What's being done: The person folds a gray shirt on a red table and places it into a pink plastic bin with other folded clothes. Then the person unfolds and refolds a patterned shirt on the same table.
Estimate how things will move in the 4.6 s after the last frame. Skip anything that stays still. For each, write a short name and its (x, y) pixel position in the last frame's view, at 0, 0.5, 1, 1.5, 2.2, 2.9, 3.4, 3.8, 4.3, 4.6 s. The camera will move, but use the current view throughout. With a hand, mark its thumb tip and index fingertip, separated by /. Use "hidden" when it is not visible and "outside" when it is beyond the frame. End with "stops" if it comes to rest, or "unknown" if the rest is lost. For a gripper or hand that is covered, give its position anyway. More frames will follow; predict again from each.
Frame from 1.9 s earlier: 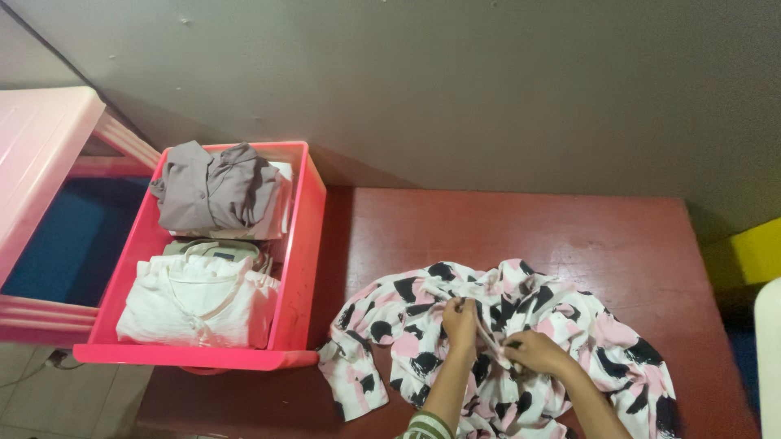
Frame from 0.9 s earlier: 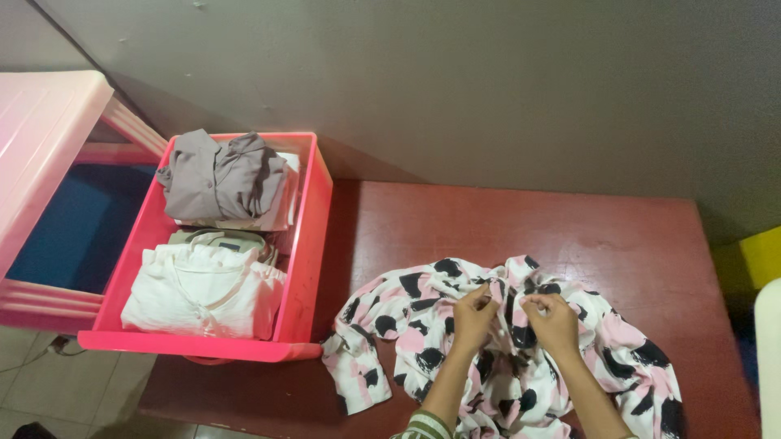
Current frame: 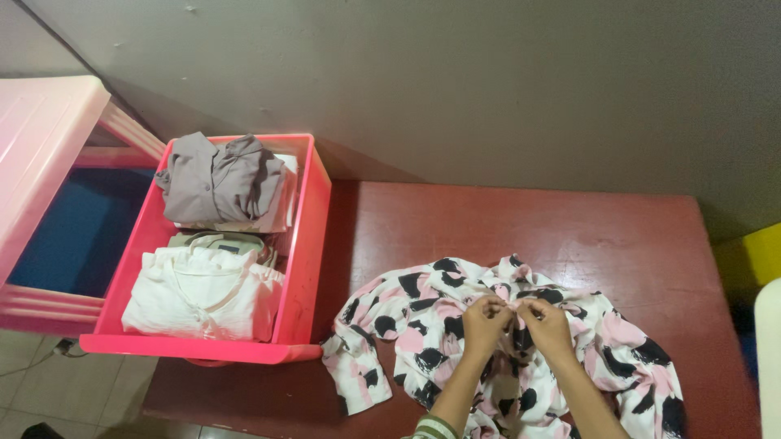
white shirt with pink and black pattern: (512, 349) (510, 350) (504, 351) (511, 351) (508, 351) (499, 344) (497, 343) (495, 344) (503, 346) (510, 347)
left hand: (509, 309)/(505, 304) (503, 317)/(504, 311) (488, 317)/(476, 315) (488, 320)/(478, 313) (460, 280)/(446, 272) (458, 294)/(457, 297) (453, 287)/(447, 294) (458, 292)/(445, 293) (480, 286)/(469, 284) (500, 283)/(488, 280)
right hand: (518, 307)/(516, 304) (513, 315)/(511, 315) (501, 366)/(507, 362) (542, 309)/(542, 306) (584, 288)/(577, 281) (513, 295)/(513, 284) (501, 296)/(508, 290) (498, 299)/(508, 300) (499, 286)/(499, 287) (508, 282)/(505, 280)

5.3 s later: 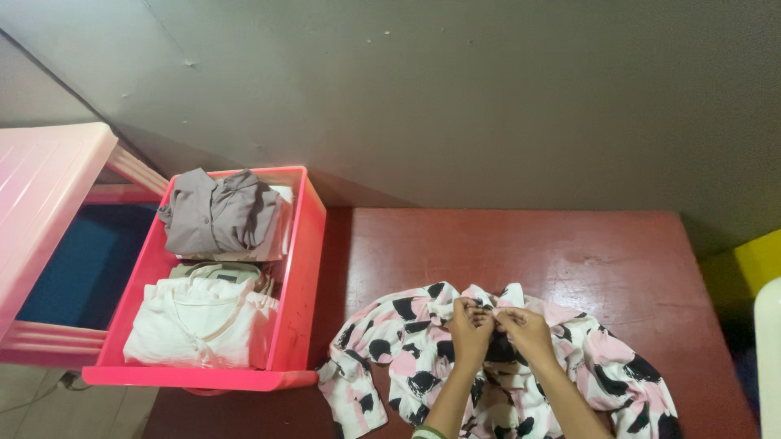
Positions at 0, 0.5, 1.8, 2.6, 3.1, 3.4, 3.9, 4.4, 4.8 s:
white shirt with pink and black pattern: (500, 366) (496, 364) (464, 371) (437, 358) (436, 361) (444, 358) (454, 347) (448, 348) (447, 349)
left hand: (493, 316)/(478, 305) (493, 316)/(485, 311) (518, 342)/(524, 326) (409, 305)/(369, 291) (425, 319)/(426, 309) (406, 321)/(405, 310) (442, 354)/(432, 339) (428, 329)/(423, 328) (434, 341)/(415, 333)
right hand: (499, 316)/(496, 317) (500, 315)/(497, 313) (561, 427)/(577, 435) (595, 376)/(592, 364) (536, 366)/(536, 355) (559, 349)/(557, 349) (586, 368)/(588, 375) (537, 366)/(527, 345) (542, 364)/(538, 354)

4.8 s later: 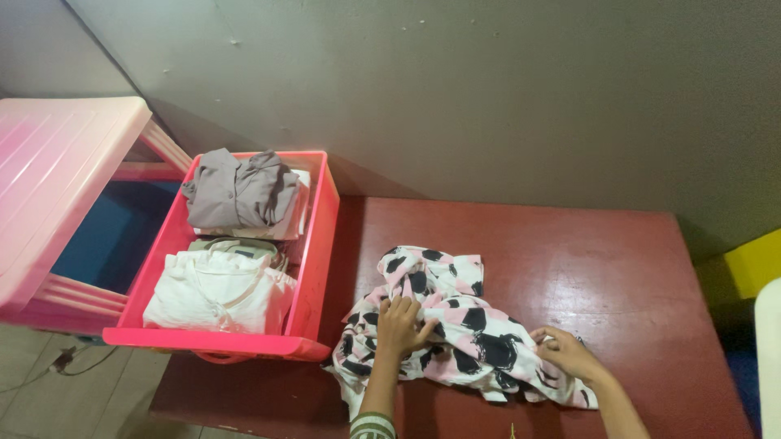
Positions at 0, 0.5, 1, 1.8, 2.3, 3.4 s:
white shirt with pink and black pattern: (447, 330) (445, 331) (446, 330) (468, 316) (466, 320) (512, 207)
left hand: (436, 320)/(418, 312) (428, 315)/(414, 312) (429, 312)/(415, 311) (420, 329)/(412, 317) (397, 319)/(385, 294) (410, 223)/(397, 206)
right hand: (535, 349)/(531, 340) (534, 343)/(534, 351) (551, 340)/(548, 334) (580, 351)/(579, 331) (582, 341)/(590, 317) (629, 258)/(641, 224)

